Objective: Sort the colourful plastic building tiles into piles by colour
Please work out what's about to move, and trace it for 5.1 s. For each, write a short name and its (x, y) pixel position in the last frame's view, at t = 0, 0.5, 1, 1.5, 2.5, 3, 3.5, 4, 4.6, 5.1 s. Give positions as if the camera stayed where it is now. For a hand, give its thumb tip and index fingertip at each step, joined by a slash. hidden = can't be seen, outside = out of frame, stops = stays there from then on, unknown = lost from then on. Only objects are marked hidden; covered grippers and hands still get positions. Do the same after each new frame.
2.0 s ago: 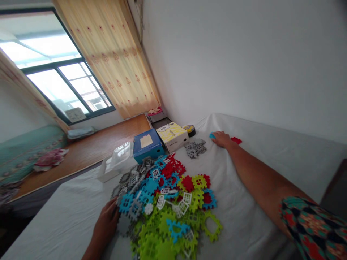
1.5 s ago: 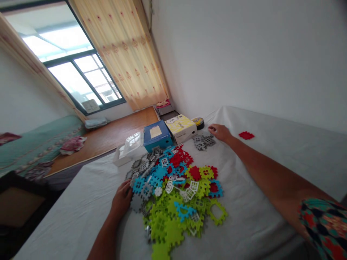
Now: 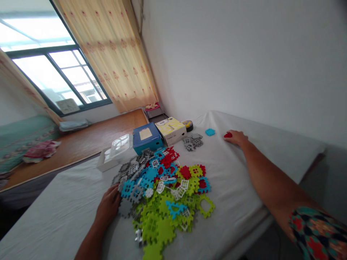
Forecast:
solid red square tile: (185, 172) (185, 172) (187, 165) (202, 159) (227, 134) (231, 136) stops
blue square frame tile: hidden (173, 168) (173, 168) (173, 168) (173, 168) (173, 168) (179, 161) (198, 157) (212, 134) (209, 132)
right hand: (224, 138)/(227, 133) (195, 157)/(190, 152) (188, 167)/(183, 159) (200, 154)/(197, 151) (223, 136)/(223, 132) (184, 169)/(176, 163) (184, 163)/(182, 162) (200, 161)/(196, 154) (208, 137)/(211, 135) (208, 132)/(212, 129)

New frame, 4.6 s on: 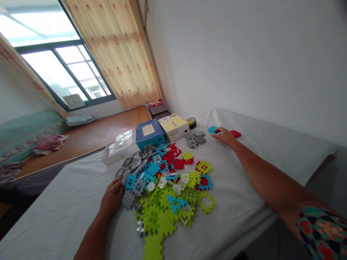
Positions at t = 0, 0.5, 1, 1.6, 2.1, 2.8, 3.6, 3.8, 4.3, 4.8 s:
grey square tile: hidden hidden hidden (127, 186) (161, 171) (201, 136) hidden hidden hidden hidden
blue window tile: hidden hidden hidden hidden hidden (130, 186) (126, 182) (146, 179) (182, 137) (213, 130)
left hand: (124, 185)/(128, 181) (124, 185)/(128, 181) (137, 187)/(139, 179) (137, 185)/(136, 183) (151, 186)/(151, 178) (121, 181)/(123, 177) (127, 183)/(129, 176) (144, 186)/(148, 178) (143, 187)/(151, 178) (137, 186)/(145, 179)
right hand: (212, 135)/(214, 132) (211, 129)/(216, 127) (184, 152)/(181, 149) (180, 162)/(177, 161) (163, 172)/(162, 167) (204, 133)/(204, 130) (184, 148)/(180, 146) (169, 171)/(166, 168) (189, 136)/(191, 134) (219, 129)/(219, 125)

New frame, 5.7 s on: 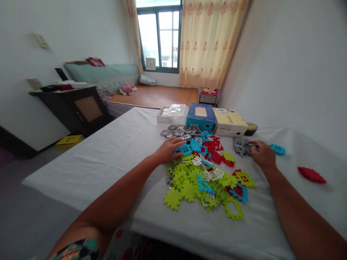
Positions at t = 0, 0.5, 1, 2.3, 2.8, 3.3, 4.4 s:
blue cut-out square tile: (184, 148) (197, 150) (270, 140) (277, 148) (280, 151) stops
small blue triangle tile: hidden hidden hidden hidden (187, 146) (212, 159) hidden
left hand: (182, 153)/(187, 144) (192, 155)/(194, 148) (184, 146)/(188, 145) (180, 150)/(184, 145) (180, 144)/(183, 142) (188, 162)/(197, 162) (186, 154)/(192, 156)
right hand: (254, 147)/(248, 143) (207, 161)/(202, 154) (274, 143)/(276, 141) (262, 148)/(259, 144) (234, 145)/(231, 144) (209, 160)/(204, 157) unknown

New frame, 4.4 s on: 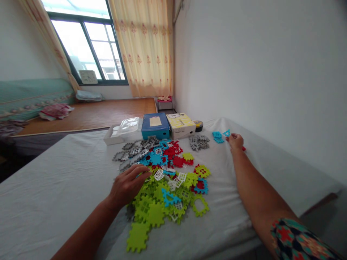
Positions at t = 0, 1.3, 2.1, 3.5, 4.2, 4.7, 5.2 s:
blue window tile: hidden (143, 166) (155, 169) (222, 137) (223, 137) (223, 137) hidden
blue cut-out square tile: hidden hidden hidden (157, 159) (157, 160) (190, 139) (200, 138)
left hand: (144, 177)/(152, 176) (143, 174)/(146, 167) (152, 174)/(153, 174) (140, 169)/(145, 166) stops

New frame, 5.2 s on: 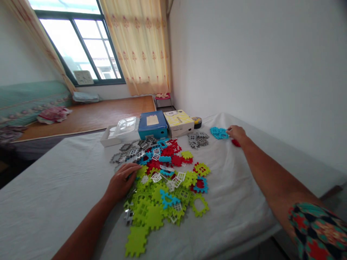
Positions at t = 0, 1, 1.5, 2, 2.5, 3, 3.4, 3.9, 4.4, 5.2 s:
blue cut-out square tile: (198, 136) (221, 135) hidden hidden hidden hidden hidden hidden hidden hidden
solid blue toothed tile: (165, 159) (164, 157) (224, 134) (213, 132) hidden hidden hidden hidden hidden hidden
blue square frame tile: hidden hidden hidden hidden hidden (148, 161) (199, 131) (217, 137) (220, 134) (216, 136)
left hand: (138, 172)/(142, 169) (136, 173)/(141, 170) (137, 173)/(142, 170) (133, 170)/(139, 165) (132, 170)/(134, 162) stops

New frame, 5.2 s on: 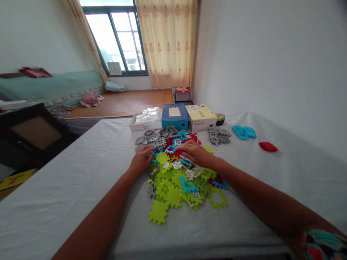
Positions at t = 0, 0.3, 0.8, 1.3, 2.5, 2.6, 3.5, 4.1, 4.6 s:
blue open frame tile: (171, 149) (171, 150) (233, 125) (237, 129) hidden hidden hidden hidden hidden
small blue tile: (186, 162) (186, 162) (186, 162) (186, 162) (249, 134) (248, 133) (239, 130) hidden hidden
blue triangle frame tile: (188, 186) (188, 186) (188, 186) (188, 186) (188, 186) (188, 186) (188, 186) (185, 180) (207, 131)
right hand: (184, 154)/(176, 150) (176, 152)/(170, 151) (221, 129)/(219, 125) (227, 131)/(228, 127) (248, 129)/(249, 129) unknown

